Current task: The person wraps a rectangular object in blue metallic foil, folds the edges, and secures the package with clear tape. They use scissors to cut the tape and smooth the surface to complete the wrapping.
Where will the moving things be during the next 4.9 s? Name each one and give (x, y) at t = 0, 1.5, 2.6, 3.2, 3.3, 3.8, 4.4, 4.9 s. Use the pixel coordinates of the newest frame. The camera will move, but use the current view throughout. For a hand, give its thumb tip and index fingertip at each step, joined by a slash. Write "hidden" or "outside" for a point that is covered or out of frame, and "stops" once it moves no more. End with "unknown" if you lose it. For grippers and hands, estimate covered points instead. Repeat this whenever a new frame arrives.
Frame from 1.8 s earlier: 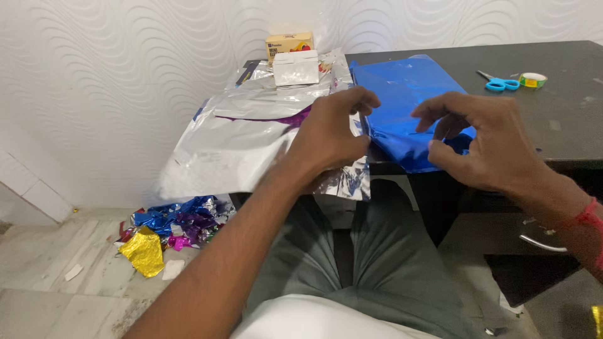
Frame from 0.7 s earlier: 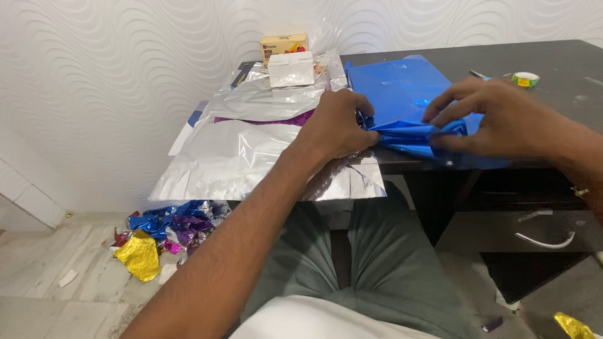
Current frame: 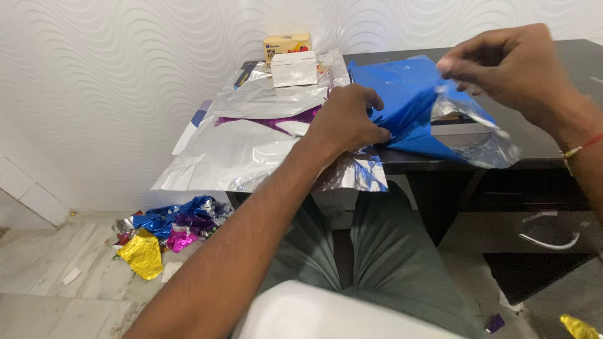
left hand: (386, 135)/(377, 107) (389, 135)/(390, 110) (396, 136)/(392, 110) (397, 136)/(409, 101) (397, 138)/(421, 102) (449, 124)/(467, 88) (466, 114)/(486, 89) (467, 108)/(478, 92)
right hand: (452, 70)/(452, 61) (437, 112)/(417, 65) (476, 95)/(463, 71) (493, 138)/(487, 108) (490, 133)/(483, 105) (487, 130)/(486, 111) (490, 126)/(488, 110) (491, 134)/(488, 110)

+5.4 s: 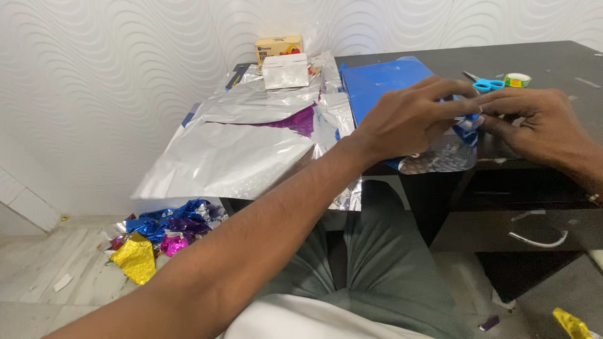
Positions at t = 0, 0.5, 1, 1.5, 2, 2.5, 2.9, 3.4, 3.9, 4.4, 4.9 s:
blue foil-wrapped package: (396, 98) (396, 99) (403, 106) (403, 107) (405, 105) (408, 105) (408, 105) (406, 105) (406, 101) (407, 99) (409, 98)
left hand: (454, 120)/(475, 103) (462, 115)/(472, 100) (435, 126)/(447, 85) (367, 139)/(375, 120) (381, 138)/(391, 120) (382, 136)/(391, 128) (408, 145)/(397, 129) (397, 164)/(400, 144) (400, 134)/(392, 132) (405, 141)/(401, 122) (397, 115)/(392, 105)
right hand: (482, 126)/(476, 113) (468, 129)/(470, 107) (468, 130)/(467, 106) (465, 131)/(469, 114) (459, 137)/(463, 111) (470, 135)/(461, 123) (445, 149)/(455, 128) (455, 182)/(451, 144) (446, 174)/(451, 139) (448, 136)/(453, 128) (442, 106)/(442, 109)

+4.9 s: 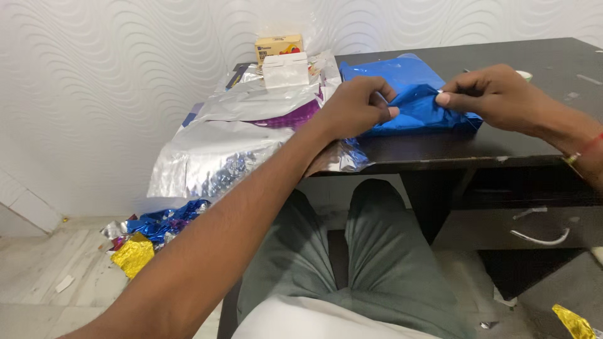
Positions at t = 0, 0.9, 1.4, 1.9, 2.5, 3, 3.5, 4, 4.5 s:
left hand: (395, 114)/(390, 104) (397, 107)/(378, 106) (395, 105)/(386, 95) (386, 107)/(380, 102) (406, 87)/(383, 106) (400, 114)/(385, 111) (398, 132)/(388, 112) (393, 130)/(397, 111) (386, 136)/(394, 122)
right hand: (440, 104)/(440, 108) (425, 104)/(423, 105) (423, 100)/(423, 104) (423, 109)/(427, 95) (420, 107)/(429, 99) (449, 96)/(441, 84) (450, 128)/(444, 101) (449, 127)/(441, 116) (452, 136)/(448, 118)

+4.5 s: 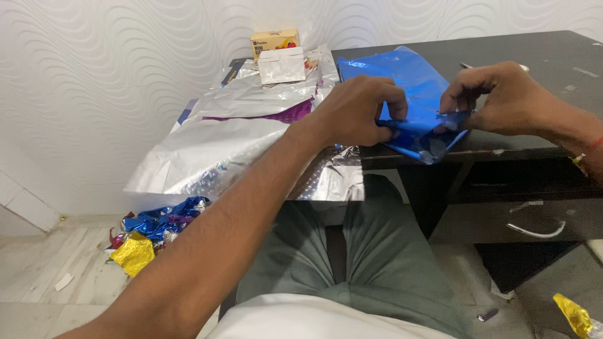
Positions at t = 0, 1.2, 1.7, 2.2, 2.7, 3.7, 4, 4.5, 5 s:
left hand: (384, 131)/(393, 116) (383, 124)/(394, 111) (389, 132)/(403, 121) (418, 134)/(410, 119) (413, 133)/(416, 118) (401, 105)/(400, 91) (407, 106)/(400, 98) (403, 94)/(392, 91) (394, 101)/(381, 81)
right hand: (452, 130)/(447, 111) (459, 107)/(459, 102) (461, 121)/(460, 111) (461, 127)/(470, 118) (464, 124)/(456, 108) (450, 101)/(445, 95) (448, 98)/(445, 96) (447, 91)/(443, 95) (433, 96)/(433, 86)

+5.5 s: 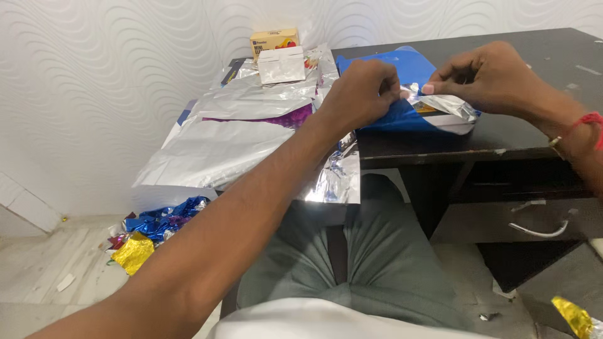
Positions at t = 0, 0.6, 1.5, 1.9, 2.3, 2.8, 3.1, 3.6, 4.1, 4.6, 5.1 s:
left hand: (405, 93)/(391, 91) (401, 146)/(394, 125) (381, 130)/(383, 98) (383, 125)/(384, 113) (384, 126)/(401, 93) (393, 133)/(412, 89) (403, 109)/(408, 88) (399, 92)/(405, 86) (391, 89)/(396, 79) (388, 98)/(392, 83) (397, 106)/(437, 88)
right hand: (435, 95)/(440, 87) (479, 145)/(462, 95) (459, 125)/(467, 95) (464, 122)/(470, 112) (455, 126)/(437, 98) (450, 126)/(442, 78) (445, 116)/(443, 87) (438, 101)/(438, 84) (436, 94)/(443, 84) (434, 101)/(437, 88) (438, 100)/(440, 97)

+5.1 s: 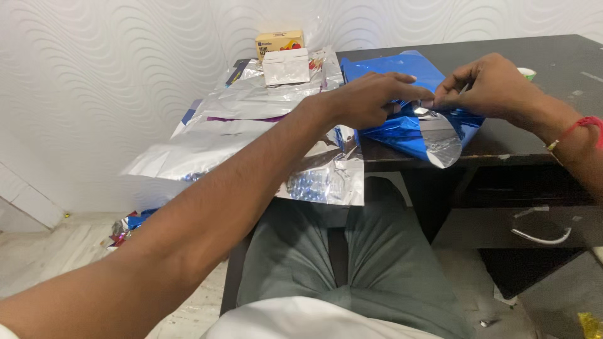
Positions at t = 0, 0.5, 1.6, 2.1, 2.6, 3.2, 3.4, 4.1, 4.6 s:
left hand: (398, 110)/(438, 93) (393, 111)/(430, 106) (397, 104)/(416, 62) (404, 112)/(378, 106) (400, 102)/(386, 101) (402, 96)/(392, 93) (405, 93)/(397, 85) (399, 102)/(393, 91) (404, 92)/(395, 96)
right hand: (438, 104)/(440, 101) (466, 164)/(459, 123) (435, 100)/(436, 91) (434, 99)/(433, 97) (435, 94)/(434, 95) (441, 91)/(441, 89) (449, 91)/(448, 84) (443, 89)/(442, 84) (450, 95)/(440, 84)

